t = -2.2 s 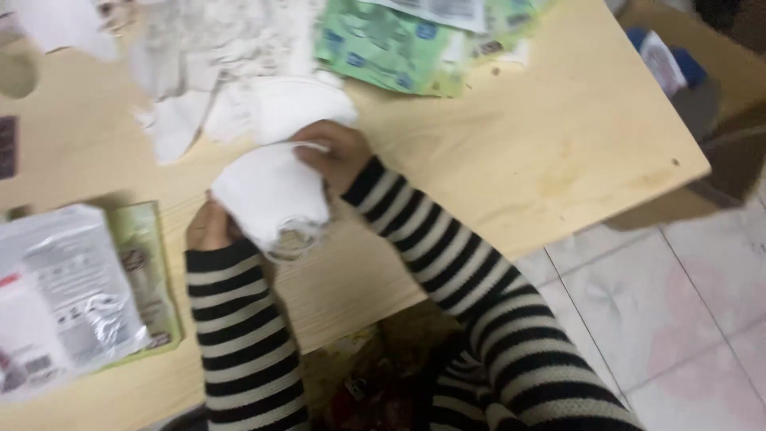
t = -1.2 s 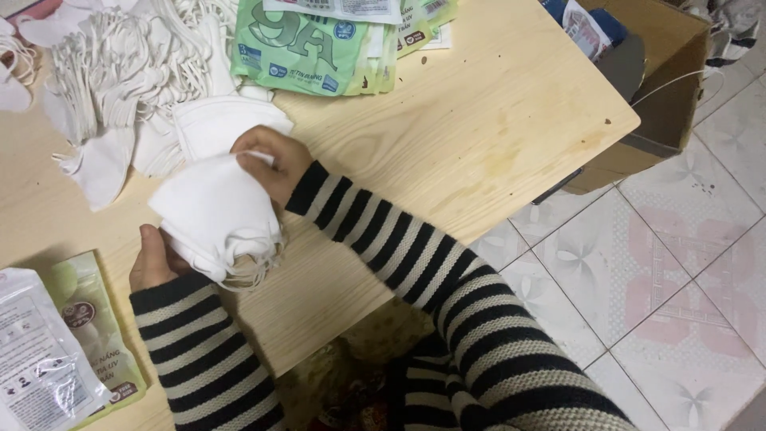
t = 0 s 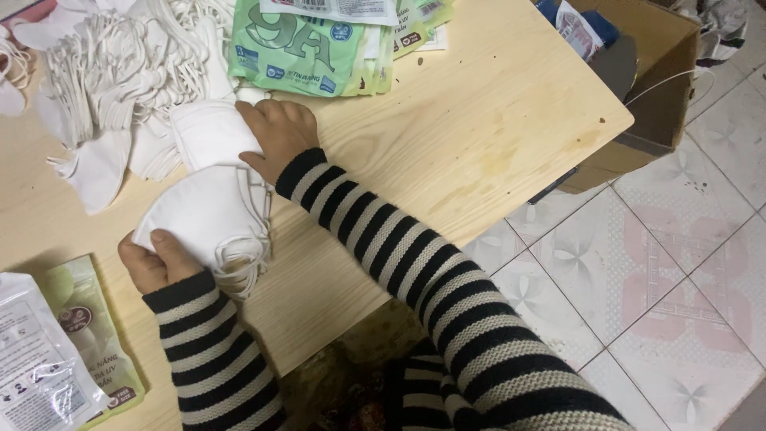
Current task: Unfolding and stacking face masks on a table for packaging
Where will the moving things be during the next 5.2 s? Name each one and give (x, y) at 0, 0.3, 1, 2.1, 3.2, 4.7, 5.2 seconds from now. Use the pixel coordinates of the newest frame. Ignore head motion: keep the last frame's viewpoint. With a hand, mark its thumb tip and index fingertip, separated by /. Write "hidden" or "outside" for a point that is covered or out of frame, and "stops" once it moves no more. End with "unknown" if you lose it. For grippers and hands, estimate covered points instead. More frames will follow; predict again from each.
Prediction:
stack of white face masks: (211, 223) (225, 226) (252, 226) (230, 229) (229, 236) (256, 236) (255, 241)
white face mask: (218, 134) (228, 141) (264, 141) (230, 141) (227, 205) hidden hidden
white face mask: hidden hidden hidden hidden (222, 129) (244, 153) (237, 215)
left hand: (155, 233)/(144, 223) (168, 228)/(172, 223) (203, 226)/(204, 231) (187, 226)/(193, 216) (183, 229)/(188, 225) (205, 230)/(210, 224) (185, 227)/(191, 218)
right hand: (242, 155)/(240, 103) (258, 138)/(249, 120) (291, 154)/(297, 118) (262, 141)/(260, 111) (235, 171)/(232, 157) (264, 149)/(275, 138) (242, 189)/(246, 182)

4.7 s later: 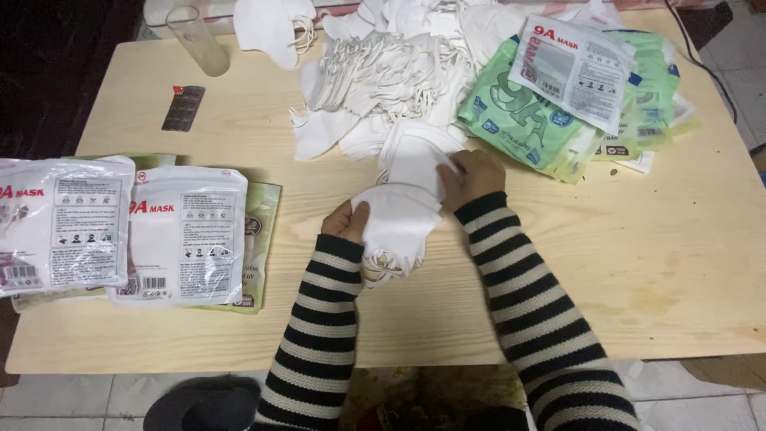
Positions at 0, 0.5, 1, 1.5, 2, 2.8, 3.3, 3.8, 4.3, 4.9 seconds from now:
white face mask: (421, 158) (400, 204) hidden hidden hidden hidden hidden hidden hidden hidden
white face mask: hidden (418, 140) (417, 145) (420, 146) (434, 159) hidden hidden hidden hidden hidden
white face mask: hidden hidden hidden hidden hidden (421, 140) (416, 143) (415, 176) hidden hidden
left hand: (361, 202)/(366, 199) (352, 192)/(355, 187) (360, 198)/(363, 191) (364, 197)/(368, 190) (363, 196)/(367, 191) (364, 196)/(367, 190) (374, 205)/(362, 179) (362, 189)/(371, 191) (364, 196)/(367, 194) (357, 195)/(360, 186)
right hand: (440, 163)/(451, 158) (423, 187)/(429, 184) (443, 155)/(452, 148) (446, 166)/(459, 148) (470, 142)/(476, 145) (449, 162)/(465, 140) (457, 149)/(463, 144) (462, 150)/(463, 145) (455, 159)/(453, 151) (447, 163)/(460, 133)

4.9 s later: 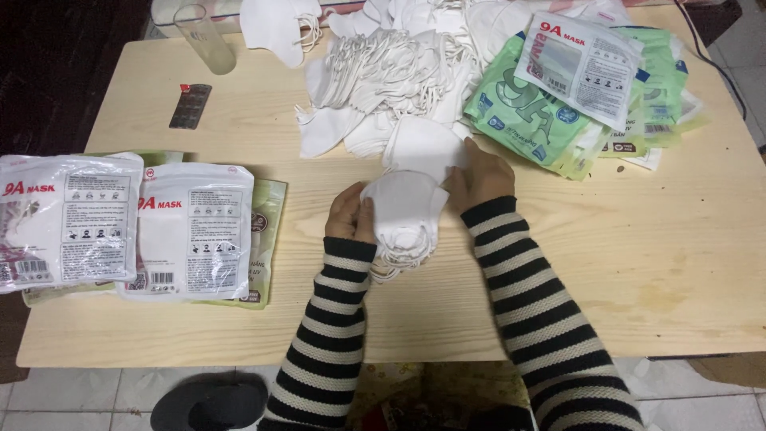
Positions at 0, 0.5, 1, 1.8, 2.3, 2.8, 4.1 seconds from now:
white face mask: (426, 147) (424, 149) (441, 147) (408, 207) hidden hidden hidden
white face mask: hidden hidden hidden (431, 144) (428, 143) (429, 148) (398, 202)
left hand: (366, 199)/(370, 190) (373, 196)/(371, 186) (359, 198)/(363, 184) (367, 196)/(372, 185) (355, 194)/(354, 183) (358, 195)/(365, 186) (358, 192)/(363, 184)
right hand: (455, 169)/(469, 140) (461, 155)/(463, 151) (473, 156)/(475, 147) (433, 193)/(431, 192) (453, 171)/(475, 138) (470, 145)/(473, 147) (447, 171)/(470, 141)

